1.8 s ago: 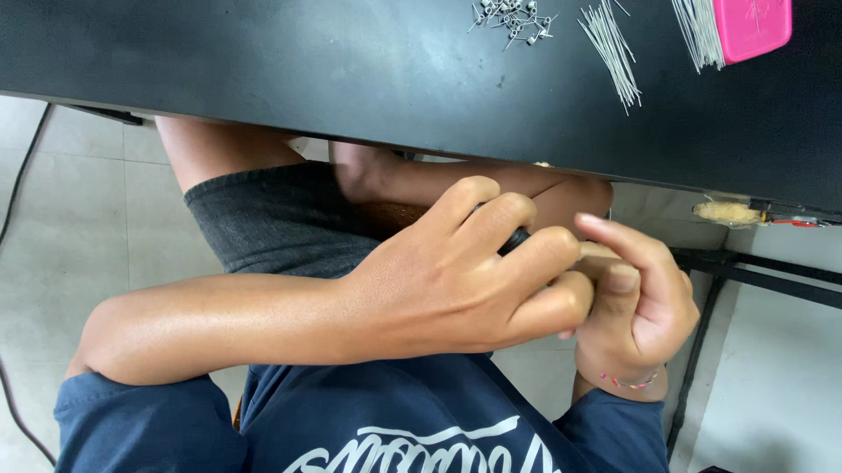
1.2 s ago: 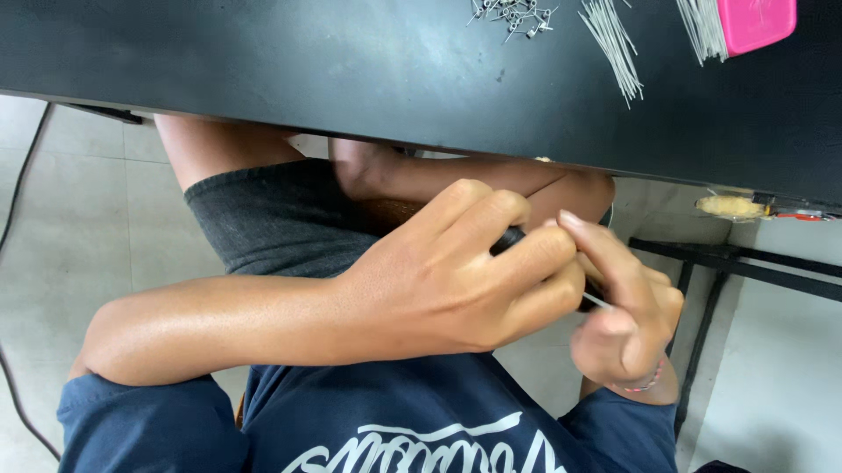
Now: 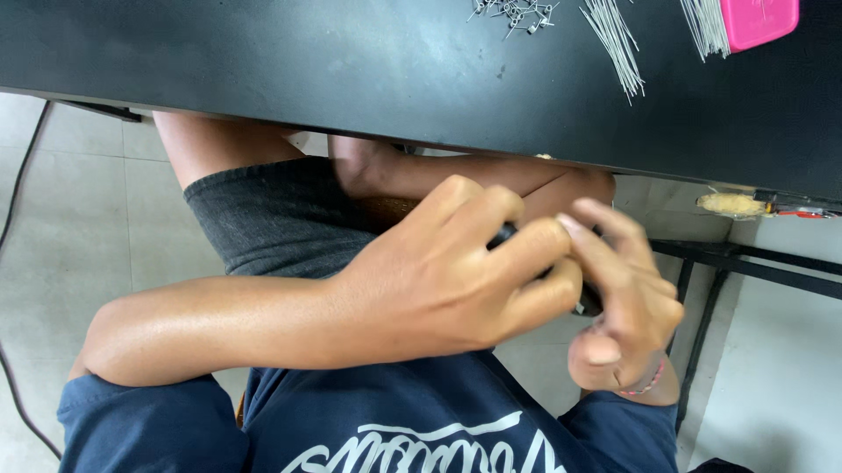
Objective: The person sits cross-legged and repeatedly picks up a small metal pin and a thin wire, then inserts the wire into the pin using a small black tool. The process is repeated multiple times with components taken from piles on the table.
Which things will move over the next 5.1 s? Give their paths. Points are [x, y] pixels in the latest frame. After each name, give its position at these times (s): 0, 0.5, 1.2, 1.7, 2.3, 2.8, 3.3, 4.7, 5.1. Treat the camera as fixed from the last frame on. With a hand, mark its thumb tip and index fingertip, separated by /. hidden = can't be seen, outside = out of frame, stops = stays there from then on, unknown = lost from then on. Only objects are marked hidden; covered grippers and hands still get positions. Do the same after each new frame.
black-handled tool with thin metal shaft: [504, 235] [500, 231] [501, 232] [499, 231] [518, 267] [508, 226] hidden [573, 76] [570, 242]
short black winding tool: [589, 300] [582, 287] [587, 296] [583, 283] [586, 281] [689, 233] [640, 78] [651, 216] [616, 282]
thin silver wire: hidden hidden hidden hidden hidden hidden hidden [588, 173] [589, 233]
left hand: [543, 242]/[542, 261] [533, 239]/[521, 275] [539, 229]/[542, 254] [533, 237]/[520, 271] [577, 334]/[624, 283] [519, 251]/[538, 163] unknown
right hand: [595, 337]/[576, 226] [607, 282]/[632, 223] [627, 335]/[575, 222] [615, 275]/[608, 232] [619, 258]/[553, 205] [660, 248]/[701, 219] [620, 48]/[631, 51] [613, 178]/[608, 193] [658, 278]/[656, 273]

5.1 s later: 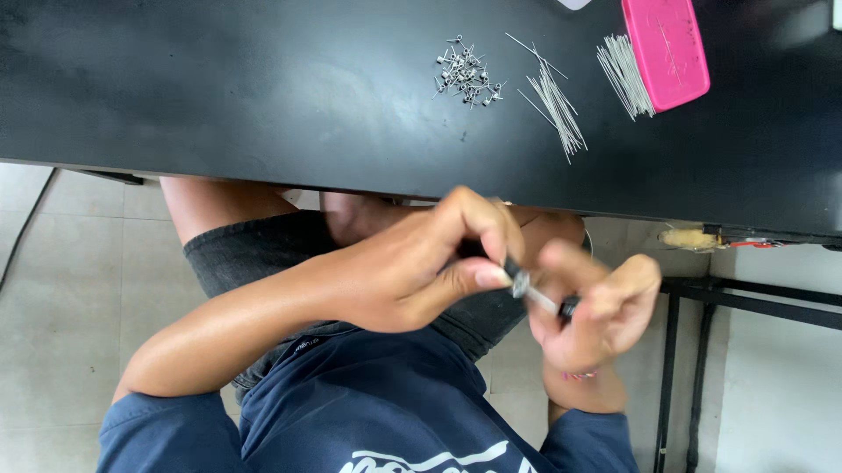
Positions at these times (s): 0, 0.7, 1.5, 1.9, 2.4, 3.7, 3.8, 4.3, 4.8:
black-handled tool with thin metal shaft: [510, 269] [508, 327] [507, 277] [502, 276] [508, 289] [479, 264] [479, 269] [471, 266] [472, 266]
short black winding tool: [570, 307] [565, 350] [584, 299] [573, 300] [547, 302] [549, 311] stops
thin silver wire: [541, 266] [553, 351] [547, 237] [543, 240] hidden hidden hidden hidden hidden
left hand: [494, 272]/[494, 257] [507, 344]/[516, 323] [510, 291]/[535, 271] [509, 294]/[534, 276] [516, 297]/[527, 274] [521, 272]/[503, 293] [508, 266]/[507, 290] [501, 264]/[502, 285] [506, 274]/[486, 305]
right hand: [601, 301]/[602, 298] [580, 362]/[573, 351] [605, 314]/[595, 289] [573, 310]/[578, 291] [555, 273]/[544, 294] [569, 288]/[551, 248] [566, 300]/[546, 260] [562, 344]/[534, 264] [570, 294]/[571, 244]

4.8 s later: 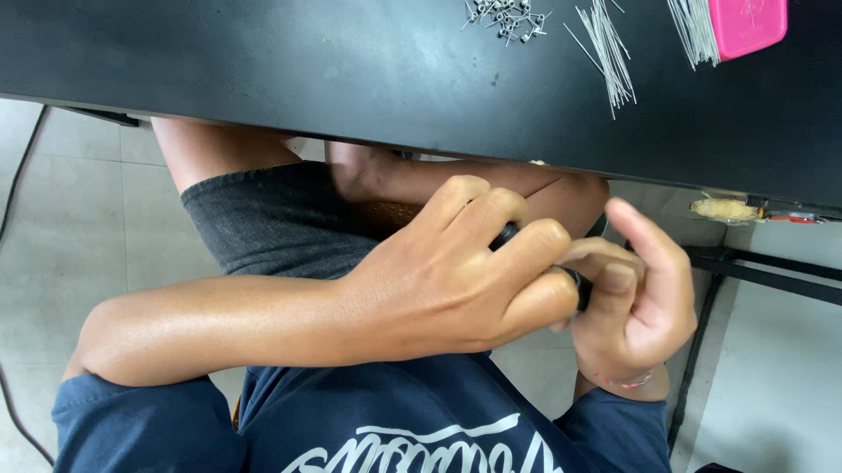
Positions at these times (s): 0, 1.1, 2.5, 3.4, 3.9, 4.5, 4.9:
black-handled tool with thin metal shaft: [505, 236] [496, 234] [500, 235] [507, 231] [528, 178] [555, 111] [552, 295]
short black winding tool: [581, 290] [573, 285] [578, 301] [681, 214] [636, 94] [629, 229] [598, 311]
thin silver wire: hidden hidden hidden hidden hidden [578, 193] [578, 253]
left hand: [547, 249]/[519, 283] [535, 248]/[510, 284] [541, 238]/[532, 266] [512, 255]/[539, 184] [504, 53]/outside [550, 153]/[548, 163] [531, 274]/[531, 263]
right hand: [614, 272]/[618, 212] [596, 284]/[641, 238] [594, 304]/[587, 230] [651, 229]/[675, 207] [619, 61]/[624, 71] [603, 202]/[598, 206] [639, 314]/[629, 300]

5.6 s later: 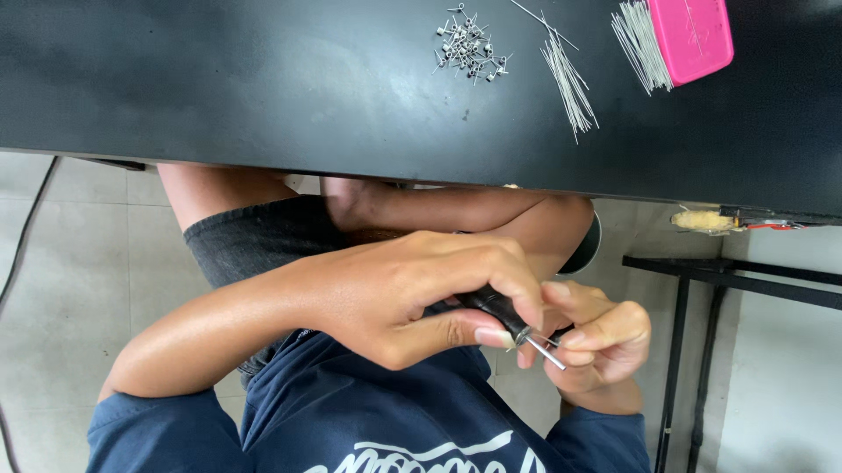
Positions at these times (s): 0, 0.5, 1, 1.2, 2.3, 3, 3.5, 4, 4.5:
black-handled tool with thin metal shaft: [501, 311] [492, 252] [495, 257] [507, 274] [469, 241] [474, 252] [463, 249] [471, 259] [464, 252]
short black winding tool: [562, 335] [584, 246] [582, 287] [559, 286] [545, 290] [556, 299] [544, 290] [554, 314] [551, 304]
thin silver wire: [555, 344] [554, 212] [552, 223] [546, 221] hidden hidden hidden hidden hidden
left hand: [500, 335]/[531, 325] [509, 275]/[538, 251] [514, 279]/[538, 263] [520, 290]/[549, 265] [500, 240]/[505, 257] [504, 252]/[497, 274] [491, 243]/[499, 256] [500, 259]/[498, 285] [496, 254]/[500, 273]
right hand: [561, 357]/[567, 341] [588, 264]/[600, 239] [577, 296]/[588, 280] [536, 301]/[594, 284] [537, 301]/[556, 282] [540, 298]/[543, 254] [524, 296]/[541, 300] [567, 321]/[550, 255] [539, 317]/[547, 257]

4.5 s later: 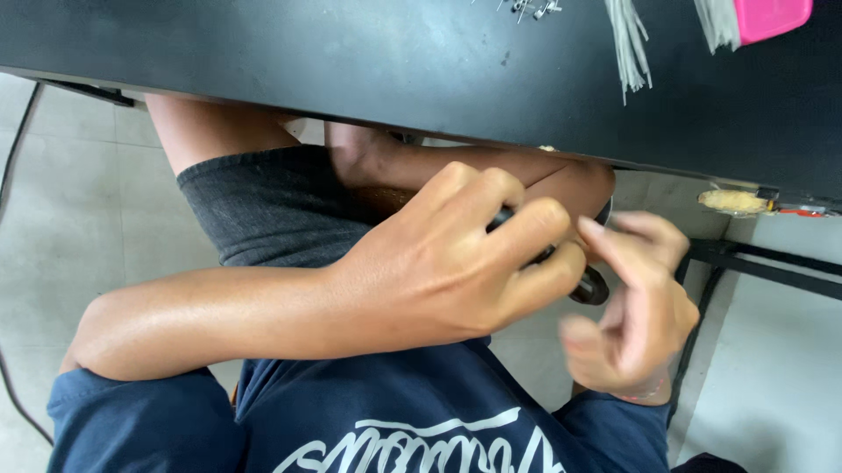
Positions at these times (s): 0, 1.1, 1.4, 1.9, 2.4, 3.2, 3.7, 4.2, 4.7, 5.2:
black-handled tool with thin metal shaft: [504, 221] [502, 223] [493, 212] [503, 224] [506, 122] outside [588, 78] [555, 307] [557, 296] [551, 232]
short black winding tool: [588, 285] [587, 292] [585, 278] [589, 287] [605, 281] [660, 83] [655, 236] [618, 320] [620, 262] [621, 213]
thin silver wire: hidden hidden hidden hidden hidden hidden [616, 190] [598, 303] [591, 322] [610, 177]
left hand: [544, 226]/[543, 249] [542, 225]/[547, 250] [546, 225]/[533, 248] [553, 230]/[553, 244] [557, 278]/[593, 246] [531, 35]/outside [585, 133]/[566, 147] [546, 283]/[541, 259] [556, 325]/[570, 298] [555, 257]/[593, 229]
right hand: [574, 299]/[587, 232] [603, 320]/[578, 221] [562, 292]/[572, 262] [569, 296]/[589, 223] [586, 288]/[621, 220] [661, 32]/[655, 53] [632, 199]/[612, 201] [650, 297]/[630, 303] [616, 340]/[588, 340] [626, 235]/[648, 203]

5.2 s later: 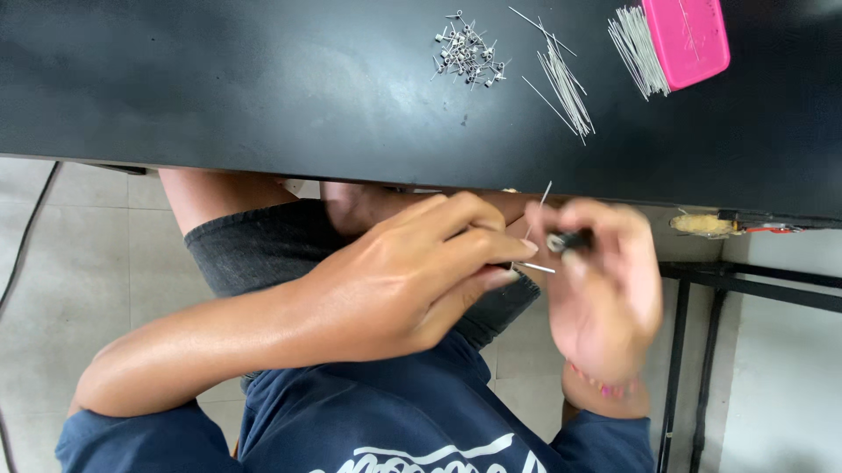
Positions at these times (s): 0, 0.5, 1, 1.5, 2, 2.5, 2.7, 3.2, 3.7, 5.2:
black-handled tool with thin metal shaft: [497, 260] [502, 271] [509, 284] [464, 244] [469, 254] [474, 263] [473, 264] [467, 265] [464, 264] [452, 253]
short black winding tool: [571, 240] [575, 292] [553, 294] [542, 285] [552, 291] [560, 311] [555, 318] hidden hidden [547, 303]
thin silver wire: [538, 213] [536, 224] [516, 286] [498, 343] hidden hidden hidden hidden hidden hidden
left hand: [503, 280]/[531, 255] [506, 288]/[530, 270] [514, 291]/[520, 276] [507, 245]/[499, 260] [500, 255]/[499, 274] [509, 262]/[508, 271] [516, 275]/[511, 275] [492, 265]/[488, 300] [527, 300]/[507, 277] [485, 250]/[492, 268]
right hand: [578, 259]/[592, 230] [571, 303]/[587, 286] [561, 262]/[550, 290] [533, 291]/[555, 279] [551, 299]/[575, 266] [549, 311]/[552, 255] [562, 353]/[538, 245] [577, 305]/[607, 252] [547, 321]/[548, 243] [529, 315]/[556, 305]

